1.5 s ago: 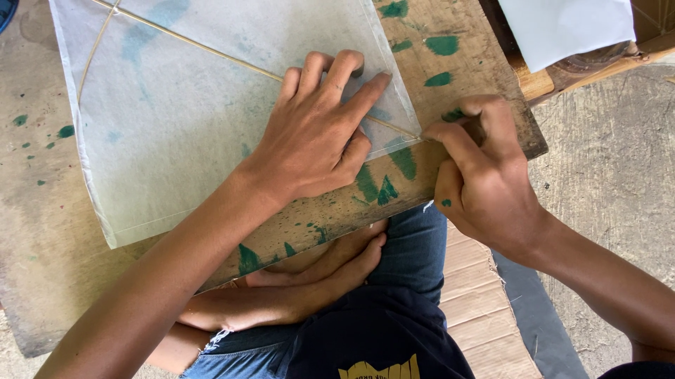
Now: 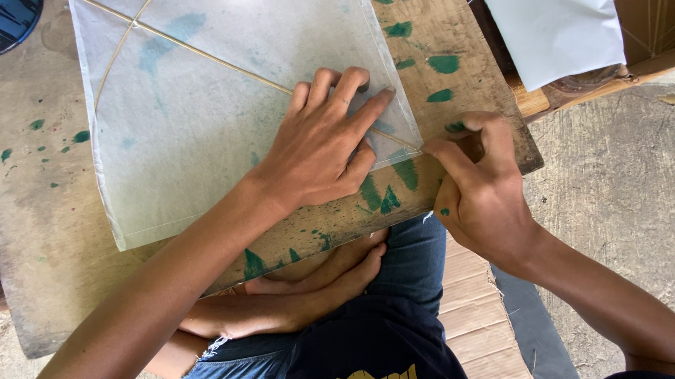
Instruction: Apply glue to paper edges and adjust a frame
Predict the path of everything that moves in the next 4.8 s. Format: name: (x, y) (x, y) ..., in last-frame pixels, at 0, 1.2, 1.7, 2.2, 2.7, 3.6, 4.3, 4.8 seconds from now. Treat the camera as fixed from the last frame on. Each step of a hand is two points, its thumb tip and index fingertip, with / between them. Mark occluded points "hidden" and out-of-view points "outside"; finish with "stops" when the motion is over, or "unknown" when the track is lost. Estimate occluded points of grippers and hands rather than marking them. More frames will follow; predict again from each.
white paper kite with bamboo frame: (248, 74) (248, 74) (248, 74) (248, 74) (248, 74) (248, 74) (237, 112) (231, 110)
left hand: (364, 136)/(384, 95) (297, 67)/(298, 62) (227, 7)/outside outside outside outside outside outside
right hand: (464, 158)/(430, 146) (372, 77)/(364, 24) outside outside outside outside outside outside

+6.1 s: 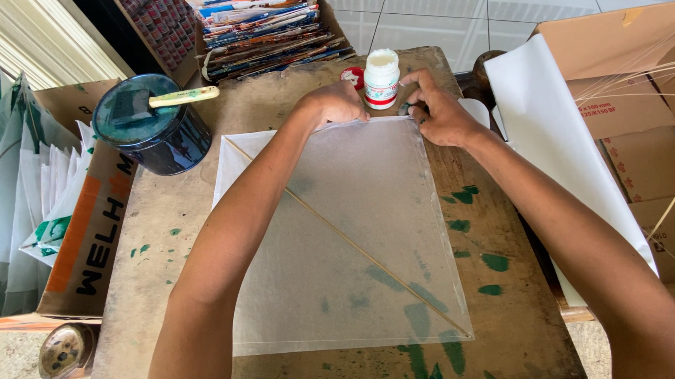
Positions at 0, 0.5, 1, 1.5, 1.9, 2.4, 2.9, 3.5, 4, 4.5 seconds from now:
white paper kite with bamboo frame: (332, 226) (330, 225) (330, 226) (329, 226) (329, 228) (329, 226) (329, 219) (329, 216) (328, 214) (317, 218)
left hand: (370, 120)/(363, 115) (370, 119)/(357, 117) (383, 115)/(367, 117) (390, 115)/(372, 118) (389, 114)/(369, 116) (388, 109)/(374, 118) (383, 98)/(378, 107) (382, 90)/(374, 101) (371, 76)/(369, 85) (334, 63)/(325, 81)
right hand: (413, 107)/(403, 82) (407, 114)/(401, 85) (404, 112)/(400, 84) (401, 112)/(408, 79) (403, 112)/(409, 79) (407, 105)/(414, 73) (407, 94)/(421, 64) (401, 89)/(426, 60) (396, 105)/(420, 65) (380, 134)/(392, 85)

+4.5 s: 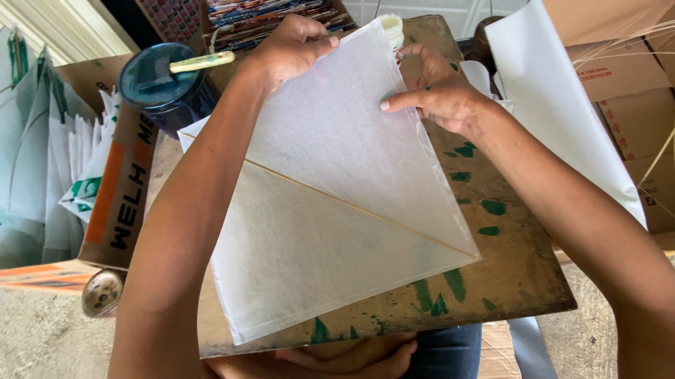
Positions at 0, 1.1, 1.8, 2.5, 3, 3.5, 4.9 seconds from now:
white paper kite with bamboo frame: (322, 193) (296, 227) (285, 229) (301, 221) (297, 226) (295, 229) (292, 230)
left hand: (337, 38)/(328, 56) (199, 148)/(208, 153) (244, 154)/(221, 131) (358, 155)/(359, 141) (356, 156)/(364, 140) (361, 146)/(365, 140) (367, 162)/(361, 149)
right hand: (383, 108)/(395, 59) (339, 158)/(327, 104) (306, 166)/(295, 119) (406, 160)/(395, 123) (397, 165)/(387, 120) (396, 147)/(385, 111) (394, 159)/(378, 126)

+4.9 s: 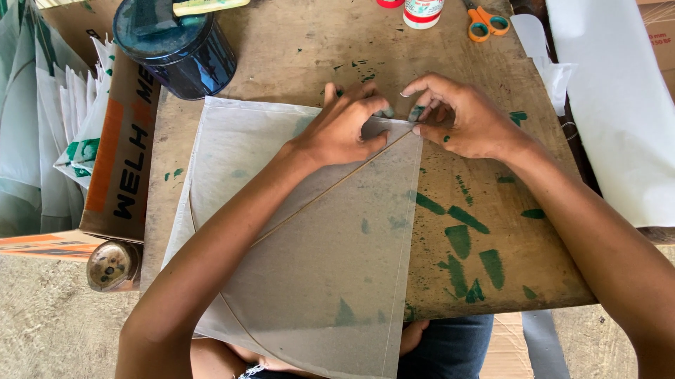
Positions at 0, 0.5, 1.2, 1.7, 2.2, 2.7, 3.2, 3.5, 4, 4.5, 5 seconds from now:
left hand: (388, 135)/(382, 119) (386, 135)/(391, 121) (384, 138)/(387, 130) (376, 128)/(386, 124) (375, 122)/(381, 123) (378, 119)/(384, 122) (367, 127)/(385, 124) stops

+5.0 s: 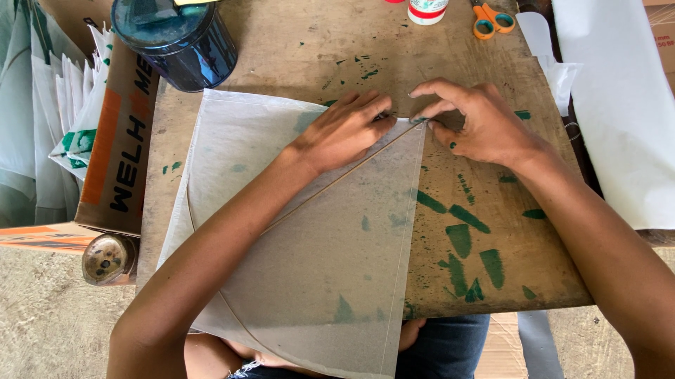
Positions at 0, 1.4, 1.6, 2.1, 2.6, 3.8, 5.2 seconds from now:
white paper kite with bamboo frame: (305, 202) (309, 204) (304, 212) (304, 215) (302, 212) (281, 214) (245, 202)
left hand: (373, 125)/(386, 126) (372, 157)/(366, 151) (380, 165)/(378, 163) (365, 158)/(379, 147) (366, 158)/(374, 155) (406, 209)/(395, 169) (366, 247)/(372, 252)
right hand: (435, 128)/(409, 90) (434, 137)/(412, 92) (440, 138)/(413, 94) (434, 139)/(404, 103) (439, 136)/(408, 102) (395, 147)/(418, 69) (394, 139)/(389, 87)

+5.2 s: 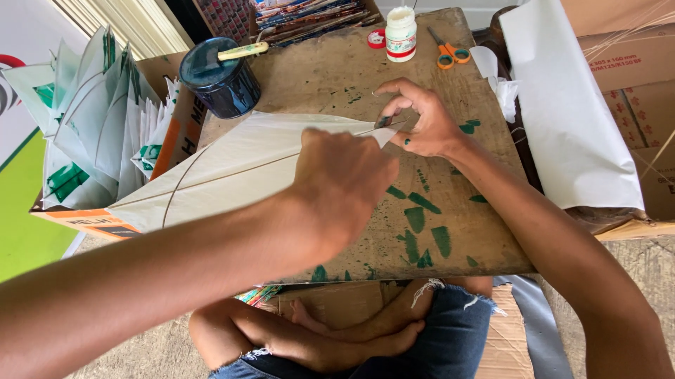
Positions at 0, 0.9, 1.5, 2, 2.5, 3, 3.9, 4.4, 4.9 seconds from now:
white paper kite with bamboo frame: (264, 164) (258, 179) (221, 158) (236, 133) (242, 106) (266, 54) (309, 58) (316, 74) (332, 77)
left hand: (341, 188)/(345, 192) (336, 190)/(348, 184) (331, 145)/(344, 148) (321, 114)/(336, 112) (343, 104)/(372, 93) (355, 85)/(370, 84) (386, 147)/(429, 128) (378, 151)/(429, 129) (370, 150)/(428, 130)
right hand: (380, 131)/(371, 91) (371, 144)/(367, 111) (362, 130)/(371, 128) (362, 145)/(353, 120) (364, 147)/(367, 137) (371, 146)/(398, 107) (385, 151)/(386, 120) (387, 152)/(386, 146) (390, 156)/(387, 125)

